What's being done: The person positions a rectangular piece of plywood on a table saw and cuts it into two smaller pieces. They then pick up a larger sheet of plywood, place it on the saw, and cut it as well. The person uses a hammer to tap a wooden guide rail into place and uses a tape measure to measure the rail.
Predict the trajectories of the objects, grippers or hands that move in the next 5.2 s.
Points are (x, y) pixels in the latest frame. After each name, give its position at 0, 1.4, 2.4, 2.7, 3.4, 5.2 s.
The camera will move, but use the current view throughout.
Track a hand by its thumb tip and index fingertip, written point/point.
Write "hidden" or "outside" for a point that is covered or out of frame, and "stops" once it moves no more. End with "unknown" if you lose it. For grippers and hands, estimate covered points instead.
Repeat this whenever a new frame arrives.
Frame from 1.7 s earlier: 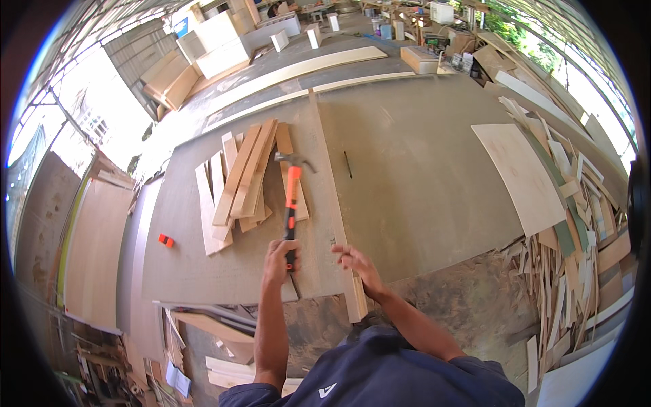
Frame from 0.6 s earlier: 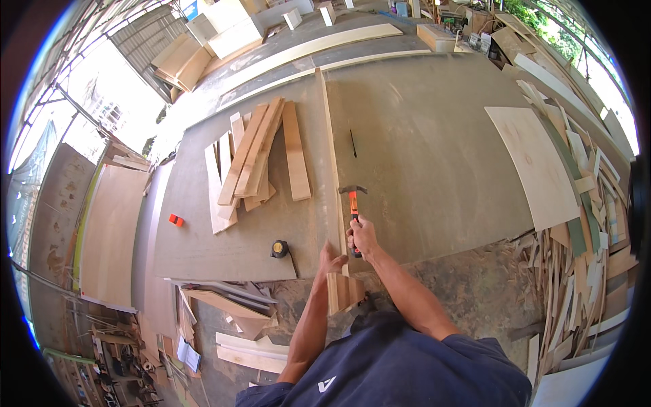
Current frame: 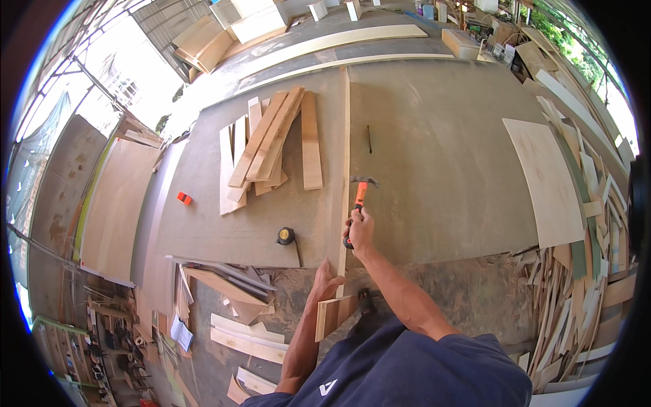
orange and black claw hammer: (358, 207) (364, 201) (348, 205) (391, 216) (459, 236) (452, 230)
long wooden guide rail with holes and crosspiece: (345, 178) (342, 226) (317, 216) (331, 189) (356, 179) (356, 170)
left hand: (344, 278)/(336, 259) (326, 372)/(322, 351) (313, 356)/(307, 338) (333, 296)/(323, 270) (368, 249)/(338, 231) (373, 231)/(350, 215)
right hand: (355, 211)/(353, 215) (357, 200)/(353, 201) (344, 208)/(343, 211) (386, 221)/(384, 223) (451, 240)/(448, 240) (447, 239)/(453, 235)

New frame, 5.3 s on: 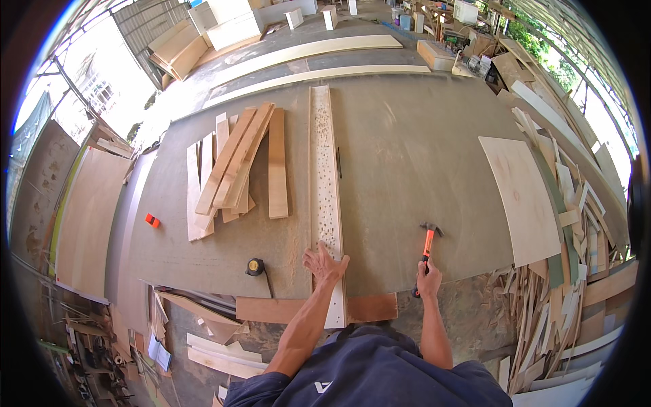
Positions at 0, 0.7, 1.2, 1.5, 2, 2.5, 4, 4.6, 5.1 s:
black and yellow tape measure: (255, 267) (255, 267) (255, 267) (271, 266) (304, 263) (368, 269) (379, 168) stops
left hand: (345, 259)/(321, 244) (345, 258)/(322, 245) (345, 258)/(315, 243) (279, 263)/(256, 251) (319, 269)/(303, 257) (366, 267)/(358, 262) (343, 244)/(315, 216) (343, 249)/(317, 223) (343, 250)/(318, 225)
right hand: (420, 263)/(427, 259) (420, 263)/(427, 258) (422, 272)/(435, 265) (432, 275)/(447, 266) (360, 273)/(369, 239) (362, 274)/(366, 261) (376, 166)/(377, 165) stops

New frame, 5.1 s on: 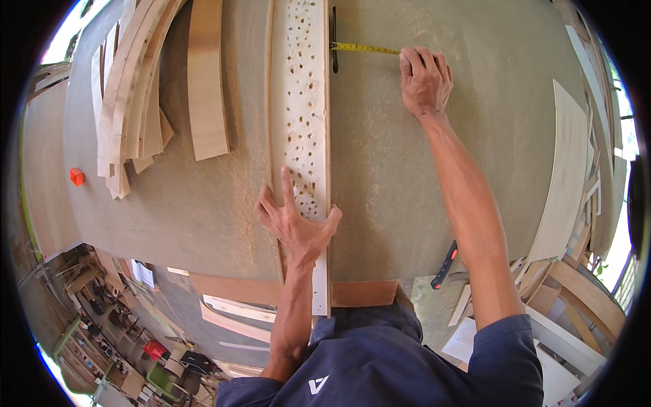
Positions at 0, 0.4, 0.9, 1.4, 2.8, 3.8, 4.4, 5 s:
orange and black claw hammer: (446, 265) (446, 265) (446, 265) (446, 265) (446, 265) (407, 231) (334, 160) (324, 111)
long wooden guide rail with holes and crosspiece: (302, 107) (302, 105) (302, 104) (301, 103) (307, 86) (300, 122) (297, 114) (298, 107)
black and yellow tape measure: (411, 63) (411, 63) (412, 62) (411, 62) (223, 188) (215, 204) stops
left hand: (328, 212)/(285, 169) (329, 211)/(286, 166) (328, 209)/(286, 164) (328, 206)/(287, 162) (329, 190)/(286, 157) (318, 193)/(304, 164) stops
right hand: (404, 59)/(404, 54) (404, 59)/(403, 55) (403, 60)/(403, 55) (404, 60)/(404, 54) (221, 210)/(203, 201) (389, 249)/(404, 231) (356, 191)/(362, 158) (337, 147)/(348, 112)

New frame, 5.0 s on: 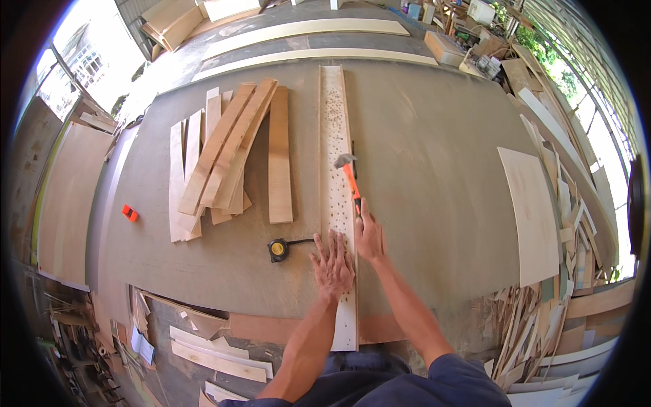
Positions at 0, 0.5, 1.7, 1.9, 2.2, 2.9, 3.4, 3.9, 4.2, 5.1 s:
orange and black claw hammer: (355, 190) (341, 124) (268, 189) stops
rectangular plywood sheet: (531, 214) (531, 214) (531, 214) (531, 214) (531, 214) (505, 221) (482, 235) (473, 298) (460, 321) (411, 319)
left hand: (347, 254)/(338, 234) (351, 256)/(342, 235) (346, 254)/(339, 234) (342, 253)/(336, 238) (375, 252)/(371, 246) (479, 289)/(479, 291) (447, 305)/(443, 299) (417, 391)/(423, 388) outside (421, 397)/(422, 393)
right hand: (359, 218)/(364, 198) (340, 151)/(347, 130) (395, 283)/(392, 275) (491, 300)/(487, 296) (539, 295)/(537, 296) (507, 298)/(503, 297) (523, 278)/(517, 277) (536, 262)/(529, 261) (517, 274)/(514, 276) (449, 287)/(460, 266)

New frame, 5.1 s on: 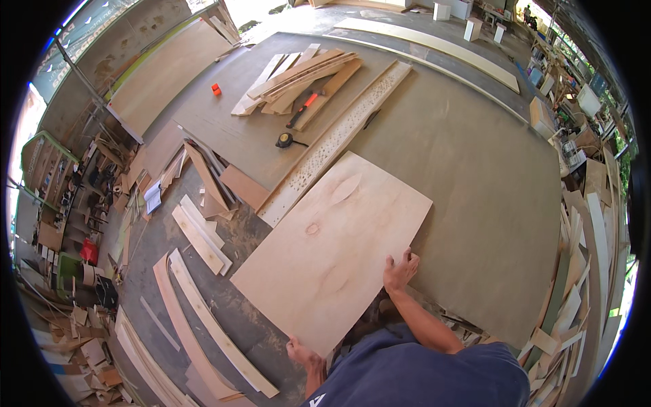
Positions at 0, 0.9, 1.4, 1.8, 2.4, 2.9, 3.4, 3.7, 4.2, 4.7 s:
rectangular plywood sheet: (334, 247) (359, 210) (362, 203) (370, 192) (379, 181) (383, 176) (388, 168) (392, 163) (398, 158) (397, 151)
left hand: (289, 335)/(295, 334) (306, 281)/(302, 286) (313, 268)/(311, 275) (324, 252)/(322, 260) (336, 238)/(332, 245) (344, 227)/(342, 234) (352, 217)/(350, 223) (356, 209)/(355, 216) (362, 204)/(354, 209) (350, 205)/(361, 188)
right hand: (388, 259)/(410, 249) (400, 213)/(427, 210) (408, 204)/(433, 201) (415, 191)/(440, 189) (423, 180)/(446, 178) (427, 172)/(449, 170) (432, 163)/(453, 162) (435, 157)/(455, 156) (413, 180)/(421, 171) unknown

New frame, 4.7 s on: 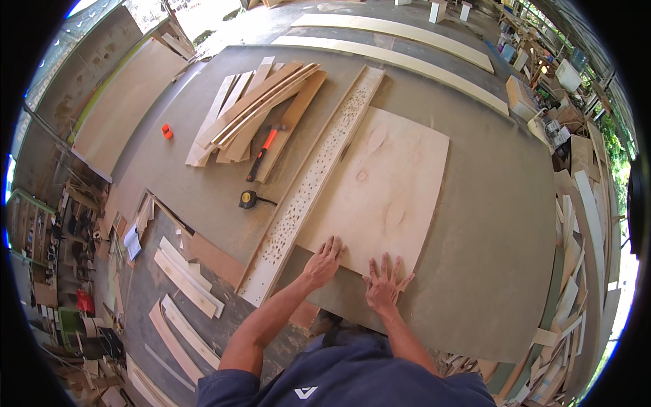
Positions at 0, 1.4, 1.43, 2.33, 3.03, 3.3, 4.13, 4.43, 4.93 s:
rectangular plywood sheet: (378, 191) (387, 165) (387, 165) (394, 149) (399, 140) (400, 137) (403, 129) (420, 123) (435, 120)
left hand: (334, 264)/(343, 244) (357, 220)/(360, 201) (358, 219)/(360, 200) (364, 200)/(366, 183) (371, 185)/(371, 173) (374, 181)/(373, 170) (375, 173)/(377, 161) (380, 153)/(379, 149) (358, 123)/(361, 109)

